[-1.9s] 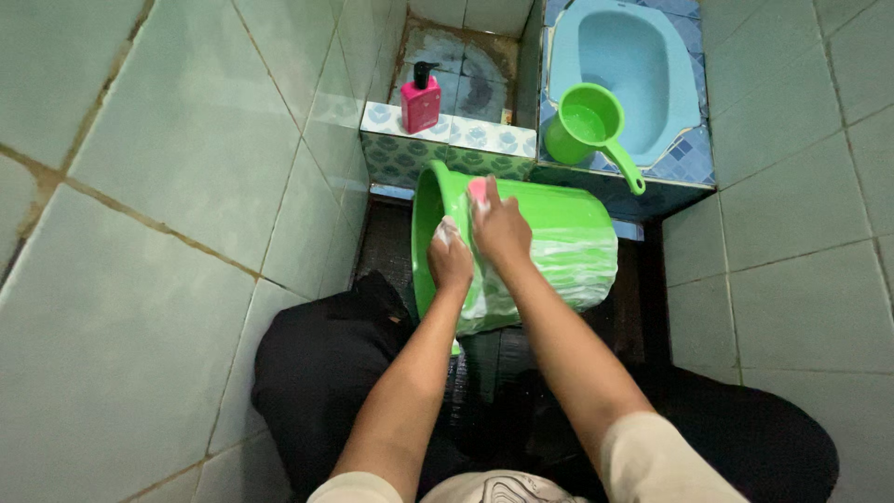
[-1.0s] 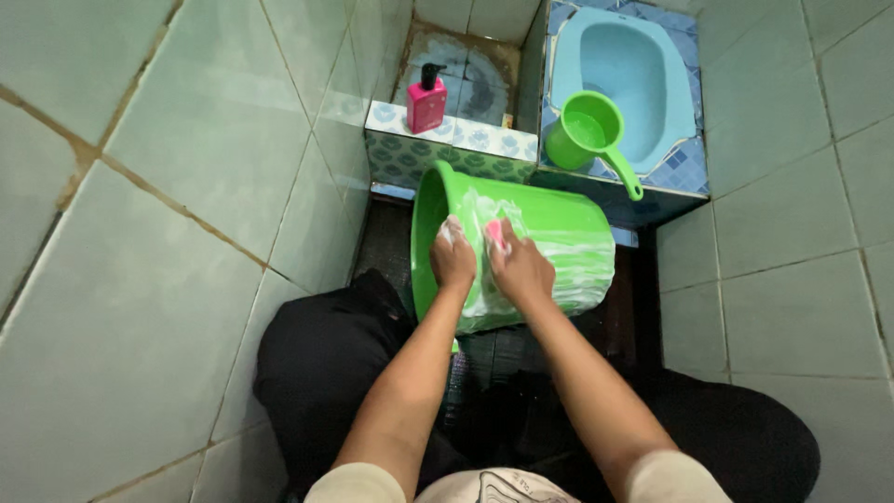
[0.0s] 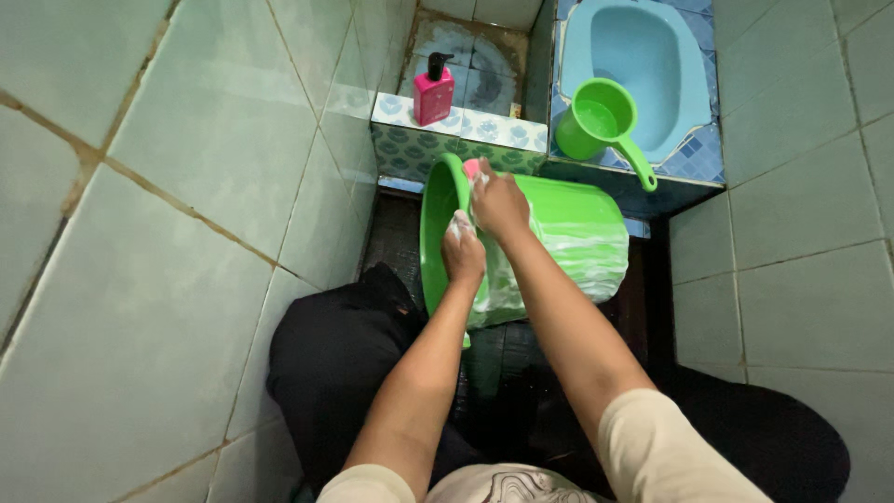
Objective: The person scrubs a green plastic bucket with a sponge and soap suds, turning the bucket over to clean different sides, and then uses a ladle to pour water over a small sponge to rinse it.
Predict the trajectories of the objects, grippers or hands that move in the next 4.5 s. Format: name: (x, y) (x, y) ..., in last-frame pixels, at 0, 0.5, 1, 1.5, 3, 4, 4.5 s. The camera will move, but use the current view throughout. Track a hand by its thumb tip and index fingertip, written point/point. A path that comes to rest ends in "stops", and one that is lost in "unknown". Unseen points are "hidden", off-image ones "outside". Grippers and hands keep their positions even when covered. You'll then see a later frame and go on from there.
green plastic bucket: (528, 245) (532, 244) (531, 243) (535, 244) (542, 260) stops
pink scrubbing sponge: (474, 170) (476, 174) (486, 225) (485, 193) (548, 248) (567, 242) (534, 250)
left hand: (460, 212)/(473, 220) (463, 212)/(475, 226) (462, 211)/(475, 220) (464, 210)/(470, 211) (495, 235)/(495, 223) (488, 225)/(467, 227) (486, 226)/(462, 224)
right hand: (477, 178)/(482, 159) (481, 184)/(485, 164) (493, 236)/(495, 208) (490, 209)/(493, 185) (549, 260)/(557, 236) (553, 243)/(571, 232) (524, 249)/(538, 231)

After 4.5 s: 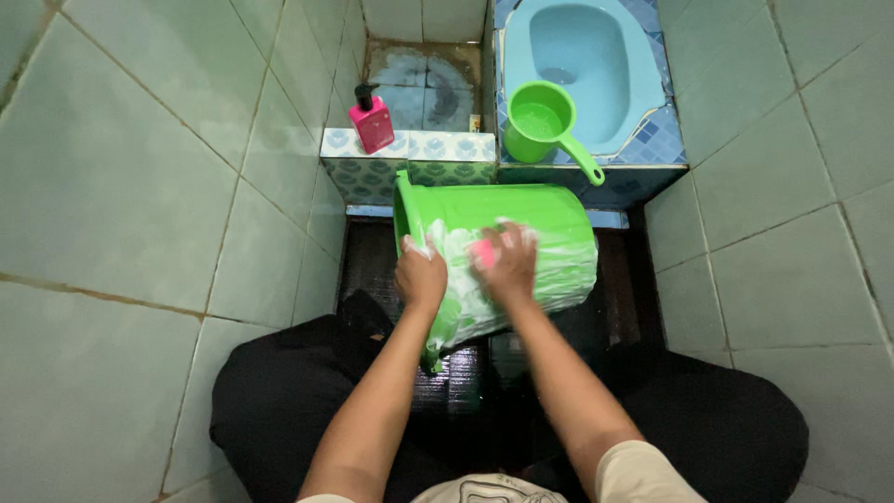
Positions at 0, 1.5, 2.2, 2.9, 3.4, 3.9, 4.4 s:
pink scrubbing sponge: (485, 253) (511, 238) (467, 257) (523, 232) (473, 252) (463, 248) (483, 240)
right hand: (474, 254)/(487, 234) (497, 240)/(511, 223) (461, 259)/(467, 235) (509, 231)/(525, 212) (460, 257)/(469, 229) (465, 243)/(474, 218) (465, 248)/(484, 219)

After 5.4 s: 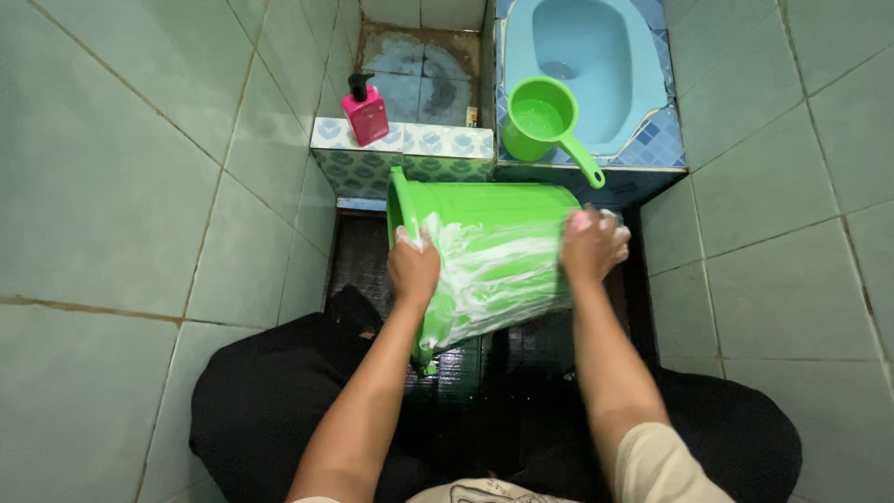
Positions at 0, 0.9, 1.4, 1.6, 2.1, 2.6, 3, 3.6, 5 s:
pink scrubbing sponge: (581, 221) (476, 250) (480, 247) (537, 229) (500, 243) (465, 254) (543, 223) (528, 237) (470, 300)
right hand: (563, 219)/(580, 208) (460, 256)/(470, 231) (468, 249)/(484, 219) (521, 225)/(543, 202) (485, 241)/(500, 213) (456, 255)/(466, 224) (529, 220)/(549, 198) (515, 233)/(531, 219) (464, 294)/(470, 269)

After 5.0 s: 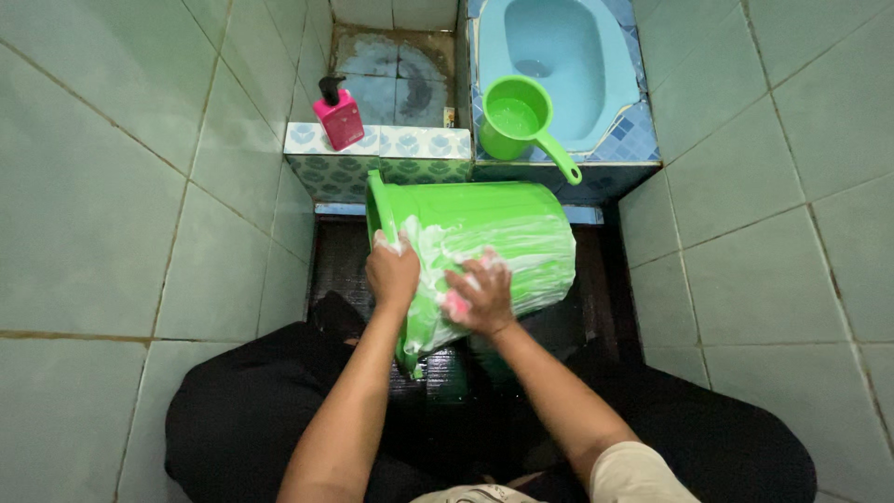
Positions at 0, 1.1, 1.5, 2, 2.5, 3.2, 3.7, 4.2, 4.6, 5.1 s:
green plastic bucket: (469, 257) (473, 260) (472, 262) (470, 261) (465, 268) (475, 273) (472, 275) (493, 299) (487, 272) (487, 272)
pink scrubbing sponge: (455, 303) (488, 238) (558, 223) (485, 245) (510, 251) (504, 289) (549, 279) (602, 213) (605, 172) (568, 159)
left hand: (404, 234)/(385, 232) (406, 233)/(390, 234) (404, 234)/(384, 233) (406, 233)/(392, 235) (402, 233)/(393, 221) (414, 279)/(395, 256) (395, 286)/(377, 245) (454, 230)/(450, 221) (521, 185)/(520, 179) (515, 162)/(510, 163)
right hand: (449, 298)/(454, 272) (474, 237)/(489, 217) (535, 217)/(549, 206) (469, 239)/(486, 219) (497, 250)/(527, 226) (511, 267)/(497, 277) (564, 240)/(542, 247) (598, 179)/(590, 204) (588, 169)/(590, 165) (564, 144)/(560, 149)

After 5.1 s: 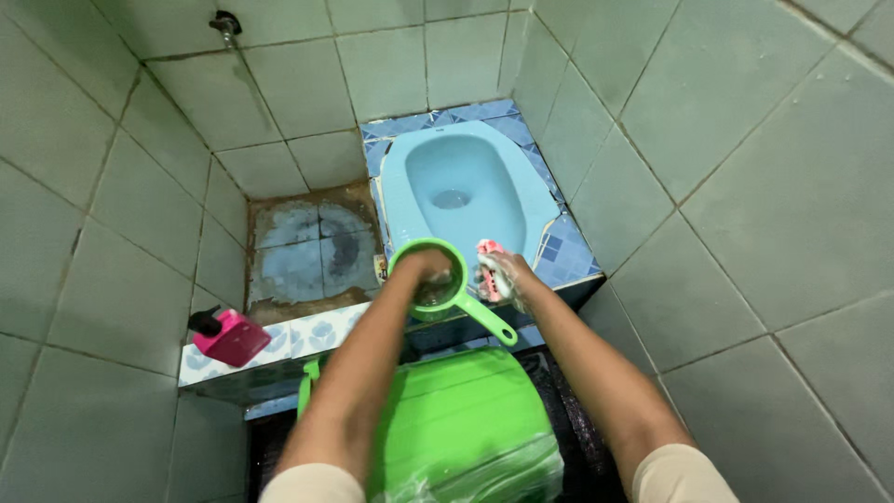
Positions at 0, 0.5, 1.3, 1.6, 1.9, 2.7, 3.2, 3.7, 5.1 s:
pink scrubbing sponge: (490, 268) (501, 242) (488, 244) (496, 237) (498, 236) (497, 235) (495, 231) (506, 232) (504, 238)
left hand: (443, 275)/(441, 275) (490, 220)/(495, 213) (483, 211)/(489, 219) (444, 239)/(440, 239) (434, 253)/(434, 255) (434, 257)/(430, 255) (461, 228)/(463, 234) (435, 270)/(434, 259) (432, 236)/(424, 235)
right hand: (482, 255)/(481, 259) (484, 237)/(481, 240) (469, 254)/(472, 242) (476, 241)/(480, 234) (479, 238)/(483, 232) (478, 233)/(484, 231) (477, 229)/(480, 235) (488, 224)/(497, 227) (506, 210)/(499, 219)

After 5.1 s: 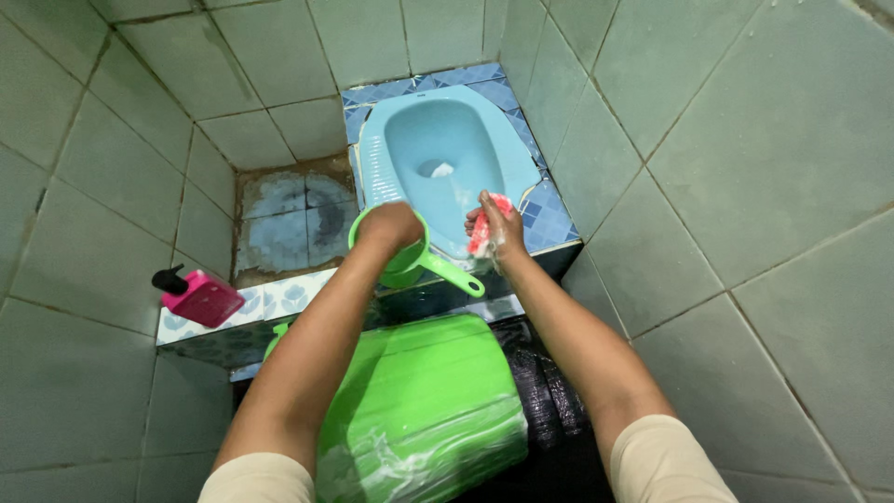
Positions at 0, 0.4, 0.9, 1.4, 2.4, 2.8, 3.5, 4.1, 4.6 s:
pink scrubbing sponge: (486, 224) (487, 224) (483, 220) (484, 221) (396, 229) (323, 256) (273, 265) stops
left hand: (409, 227)/(401, 227) (414, 236)/(412, 243) (426, 215)/(420, 216) (425, 209)/(424, 225) (321, 245)/(325, 237) (246, 261)/(214, 234) (229, 269)/(220, 256) (226, 262)/(218, 254) (232, 259)/(218, 254)
right hand: (484, 194)/(479, 203) (482, 195)/(477, 204) (478, 191)/(474, 202) (476, 194)/(475, 202) (391, 245)/(383, 207) (313, 283)/(326, 244) (265, 235)/(258, 258) (258, 240)/(246, 261) (263, 240)/(248, 256)

